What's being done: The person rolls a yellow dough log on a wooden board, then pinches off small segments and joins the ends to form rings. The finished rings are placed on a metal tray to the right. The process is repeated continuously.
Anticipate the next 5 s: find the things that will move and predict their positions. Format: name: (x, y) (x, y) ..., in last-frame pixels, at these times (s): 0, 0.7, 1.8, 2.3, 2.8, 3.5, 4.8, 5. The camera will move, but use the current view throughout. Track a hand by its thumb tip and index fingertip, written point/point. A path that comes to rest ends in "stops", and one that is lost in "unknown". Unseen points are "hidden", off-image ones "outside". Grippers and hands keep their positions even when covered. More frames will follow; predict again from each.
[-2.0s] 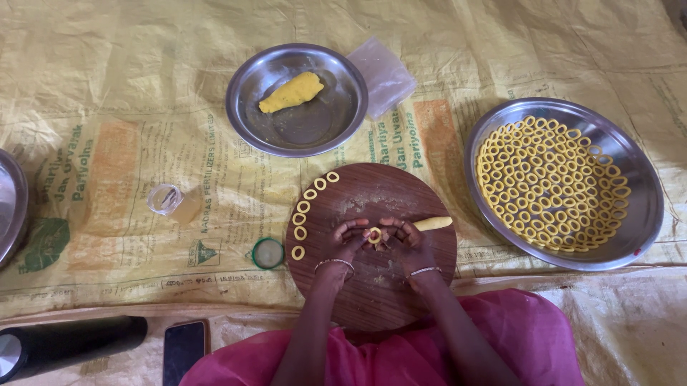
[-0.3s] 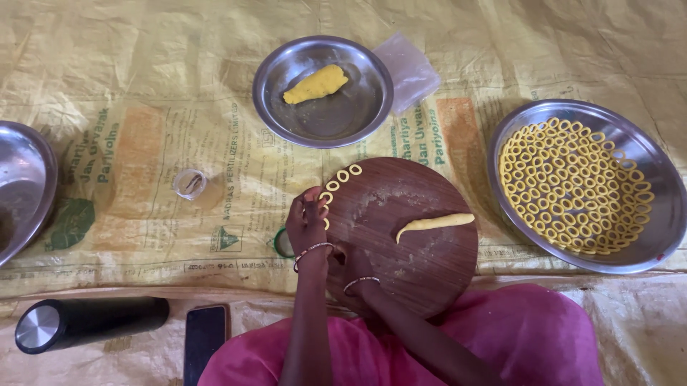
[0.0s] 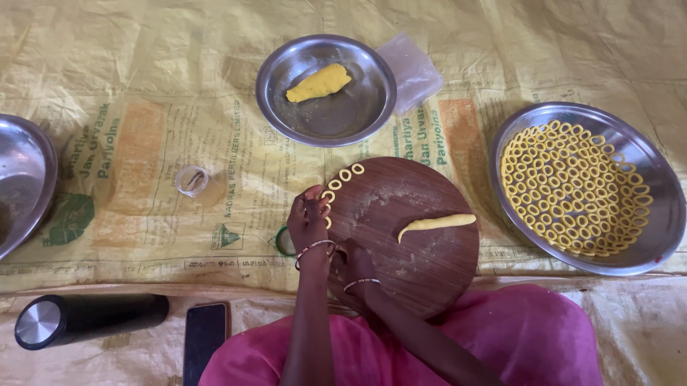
yellow dough log: (435, 223) (429, 225) (405, 204) (408, 249) (404, 217) (409, 233) stops
left hand: (310, 193)/(319, 188) (352, 211)/(356, 206) (360, 223)/(361, 217) (359, 218)/(360, 217) (360, 216)/(361, 212) (361, 217)/(362, 214) (357, 209)/(358, 205) (357, 209)/(358, 206)
right hand: (335, 254)/(335, 249) (432, 233)/(424, 213) (372, 188)/(382, 160) (389, 274)/(388, 244) (364, 221)/(369, 190) (364, 257)/(365, 227) (359, 242)/(360, 218) (360, 257)/(363, 229)

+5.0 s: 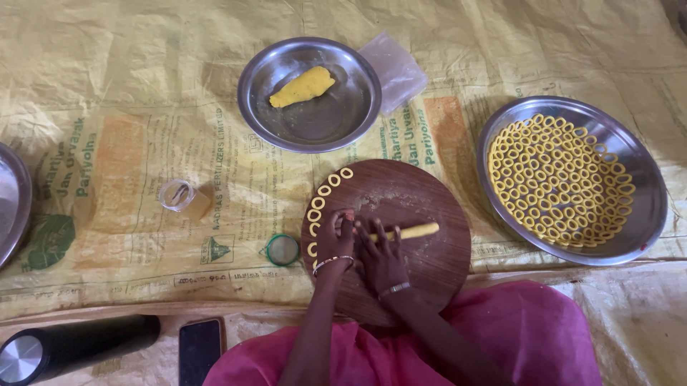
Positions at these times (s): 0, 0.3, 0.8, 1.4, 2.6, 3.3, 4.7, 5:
yellow dough log: (405, 233) (404, 237) (403, 246) (404, 233) (404, 237) (407, 245) (410, 240) (409, 226)
right hand: (355, 264)/(357, 235) (357, 265)/(358, 235) (370, 272)/(371, 242) (358, 260)/(363, 227) (356, 265)/(370, 230) (363, 274)/(375, 240) (372, 271)/(378, 239) (368, 247)/(377, 217)

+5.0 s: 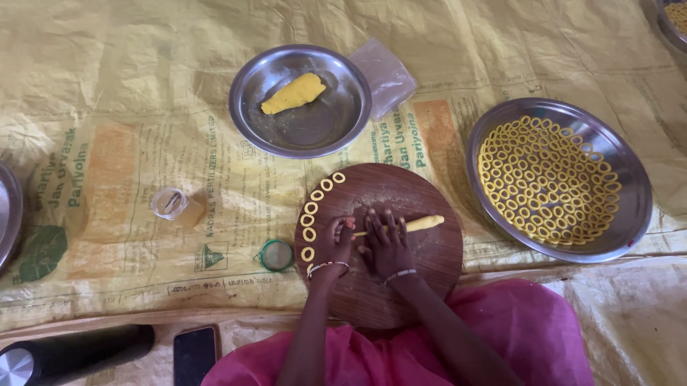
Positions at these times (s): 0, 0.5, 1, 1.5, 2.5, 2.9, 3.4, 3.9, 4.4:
yellow dough log: (401, 227) (402, 226) (404, 227) (407, 229) (410, 235) (411, 239) (408, 226) (410, 229) (413, 232)
right hand: (362, 249)/(370, 219) (362, 245)/(371, 215) (366, 247)/(376, 215) (368, 250)/(378, 218) (374, 261)/(384, 228) (381, 264)/(388, 231) (376, 242)/(382, 213) (375, 249)/(386, 217) (378, 255)/(389, 222)

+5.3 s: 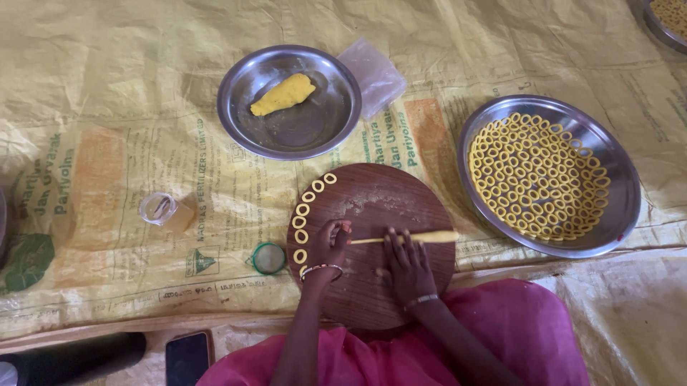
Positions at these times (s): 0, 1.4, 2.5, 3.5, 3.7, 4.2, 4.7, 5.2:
yellow dough log: (407, 238) (406, 222) (403, 225) (408, 226) (407, 227) (406, 226) (412, 222) (412, 222)
left hand: (347, 225)/(348, 222) (347, 224)/(348, 221) (346, 223)/(347, 220) (336, 222)/(335, 218) (337, 222)/(336, 219) (345, 235)/(341, 227) (361, 238)/(353, 239) (352, 232)/(357, 240)
right hand: (376, 266)/(387, 232) (372, 249)/(378, 218) (352, 259)/(357, 226) (341, 271)/(345, 238) (340, 276)/(343, 243) (363, 270)/(361, 254) (375, 259)/(378, 239) (372, 246)/(373, 237)

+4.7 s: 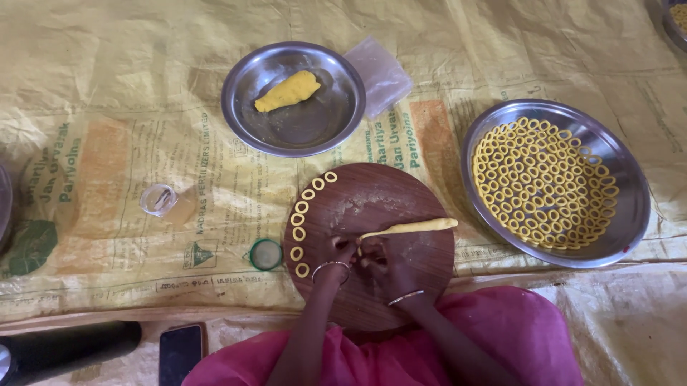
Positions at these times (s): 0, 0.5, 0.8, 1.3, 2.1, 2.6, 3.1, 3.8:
small yellow dough ring: hidden hidden hidden (375, 247) (373, 250) (370, 246) (358, 238) (368, 241)
left hand: (357, 241)/(350, 242) (349, 235)/(354, 243) (358, 240)/(357, 245) (366, 242)/(366, 241) (371, 242)/(369, 242) (368, 246)/(363, 235) (354, 231)/(353, 228) (363, 237)/(364, 235)
right hand: (369, 262)/(373, 242) (366, 249)/(368, 240) (373, 261)/(372, 253) (385, 241)/(383, 238) (381, 246)/(381, 238) (382, 249)/(375, 235) (379, 248)/(376, 238) (376, 239)/(373, 234)

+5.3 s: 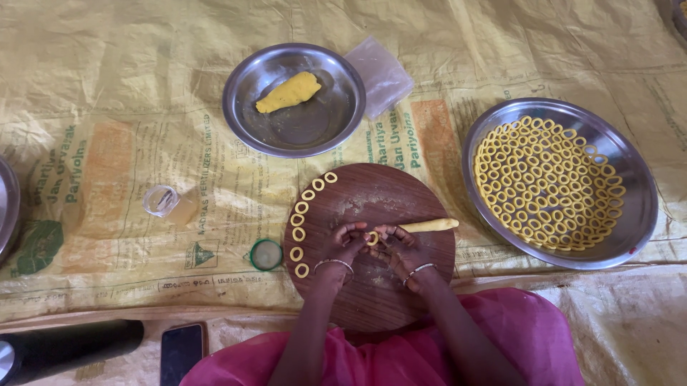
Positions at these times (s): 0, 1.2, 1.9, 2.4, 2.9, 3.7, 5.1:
small yellow dough ring: (371, 238) (373, 228) (371, 231) (370, 232) (371, 233) (349, 175) (345, 173)
left hand: (369, 236)/(365, 226) (360, 227)/(362, 221) (367, 231)/(361, 217) (364, 229)/(364, 220) (362, 228)/(359, 220) (351, 227)/(351, 221) (376, 246)/(368, 239)
right hand: (384, 235)/(378, 230) (383, 232)/(380, 228) (381, 232)/(377, 229) (382, 231)/(375, 227) (378, 229)/(376, 227) (353, 171)/(354, 171) (432, 242)/(423, 219)

